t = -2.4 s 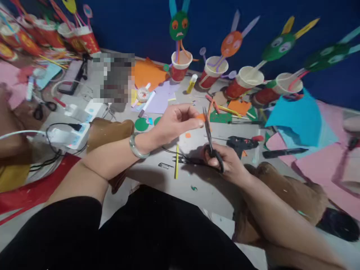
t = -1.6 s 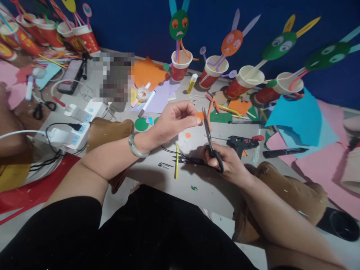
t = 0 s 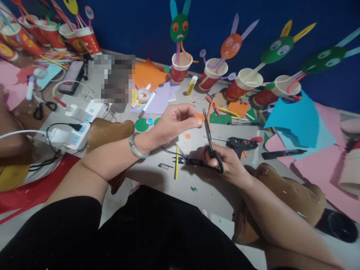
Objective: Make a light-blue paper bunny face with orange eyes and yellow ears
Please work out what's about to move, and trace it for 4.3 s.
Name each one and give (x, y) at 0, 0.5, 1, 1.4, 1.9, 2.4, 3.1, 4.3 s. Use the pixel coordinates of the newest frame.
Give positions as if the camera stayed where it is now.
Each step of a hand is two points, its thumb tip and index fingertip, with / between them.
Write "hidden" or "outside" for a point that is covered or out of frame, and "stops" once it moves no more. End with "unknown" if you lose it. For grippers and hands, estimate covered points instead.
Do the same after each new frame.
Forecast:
left hand: (208, 121)/(194, 123) (210, 115)/(198, 122) (207, 122)/(197, 124) (206, 125)/(197, 127) (204, 126)/(196, 129) (204, 127)/(193, 129) (206, 126)/(199, 128) (209, 129)/(198, 130)

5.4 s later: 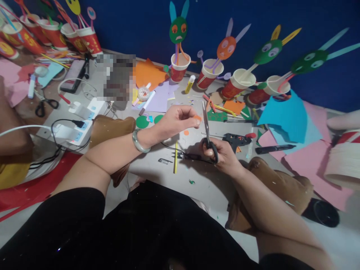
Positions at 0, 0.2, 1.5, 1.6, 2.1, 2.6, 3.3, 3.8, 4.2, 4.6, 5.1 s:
black-handled scissors: (208, 135) (217, 129) (220, 118) (220, 117) (224, 115) (227, 117) (203, 135) (202, 134) stops
small orange paper circle: (197, 119) (198, 121) (198, 132) (198, 132) (202, 129) (200, 124) (199, 120) stops
left hand: (202, 121)/(196, 123) (203, 124)/(196, 126) (199, 134)/(194, 133) (201, 135)/(195, 133) (208, 129)/(196, 131) (201, 122)/(195, 126) (199, 118)/(192, 122) stops
right hand: (203, 150)/(207, 153) (210, 143)/(210, 148) (198, 129)/(204, 135) (198, 128)/(205, 135) (202, 122)/(204, 131) (209, 127)/(208, 134) (200, 152)/(200, 151) (199, 153)/(200, 152) (196, 152)/(197, 150) stops

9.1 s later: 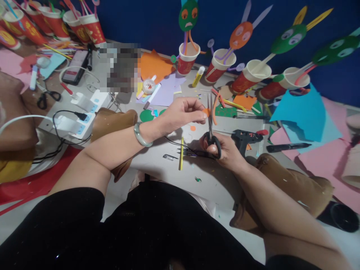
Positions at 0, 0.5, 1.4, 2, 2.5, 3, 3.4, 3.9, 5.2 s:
black-handled scissors: (210, 128) (210, 129) (211, 129) (211, 129) (211, 129) (210, 129) (210, 130) (209, 129) (226, 119)
small orange paper circle: (206, 112) (206, 112) (206, 112) (205, 111) (205, 111) (204, 110) (204, 109) (204, 109) (208, 132)
left hand: (206, 115)/(202, 115) (205, 115)/(201, 115) (204, 115)/(199, 114) (203, 114)/(199, 114) (202, 113)/(199, 112) (202, 112)/(198, 111) (201, 111)/(197, 109) (202, 110)/(196, 108) (206, 128)/(202, 133)
right hand: (206, 148)/(208, 148) (206, 148)/(208, 148) (208, 149)/(210, 149) (208, 149)/(210, 150) (207, 149)/(210, 150) (206, 148)/(210, 151) (207, 148)/(210, 151) (207, 148)/(208, 152) (203, 133)/(209, 136)

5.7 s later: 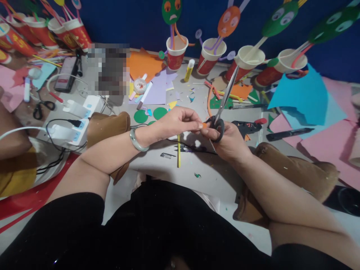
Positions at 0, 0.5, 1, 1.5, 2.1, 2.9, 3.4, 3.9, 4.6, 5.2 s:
black-handled scissors: (220, 113) (209, 124) (206, 126) (206, 126) (206, 126) (235, 104) (230, 106) (232, 105) (238, 103) (239, 104)
small orange paper circle: (205, 126) (195, 117) (192, 115) (192, 115) (192, 115) (181, 119) stops
left hand: (206, 126)/(200, 128) (194, 115)/(192, 118) (193, 113)/(190, 115) (194, 113)/(190, 115) (193, 109)/(190, 114) (180, 118)/(176, 120) (180, 116)/(175, 121) (175, 112)/(180, 114) (174, 117)/(179, 123) (177, 119)/(180, 118)
right hand: (199, 127)/(205, 131) (206, 140)/(216, 143) (205, 142)/(215, 145) (203, 142)/(215, 146) (203, 142)/(215, 146) (233, 111)/(223, 126) (221, 113)/(219, 128) (222, 113)/(220, 128) (232, 113)/(224, 129) (234, 112)/(225, 128)

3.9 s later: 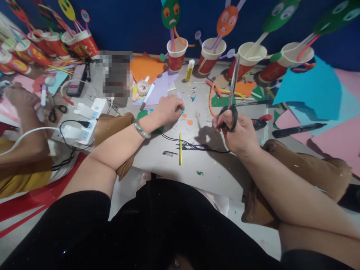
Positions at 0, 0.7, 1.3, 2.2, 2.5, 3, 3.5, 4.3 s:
black-handled scissors: (231, 101) (236, 99) (237, 100) (236, 100) (236, 101) (231, 101) (229, 108) (228, 111)
small orange paper circle: (184, 116) (184, 116) (184, 116) (184, 116) hidden hidden hidden (202, 125)
small orange paper circle: (190, 122) (190, 122) (190, 122) (190, 122) (190, 122) hidden hidden (205, 128)
left hand: (177, 111)/(182, 113) (176, 116)/(181, 122) (179, 118)/(182, 118) (170, 118)/(173, 126) (179, 117)/(182, 121) (190, 120)/(189, 122) (205, 132)/(203, 136) (203, 132)/(205, 123)
right hand: (220, 110)/(220, 125) (230, 109)/(224, 125) (231, 108)/(225, 125) (230, 110)/(224, 125) (231, 110)/(223, 125) (226, 111)/(219, 125) (204, 127)/(217, 127) (200, 126)/(215, 125)

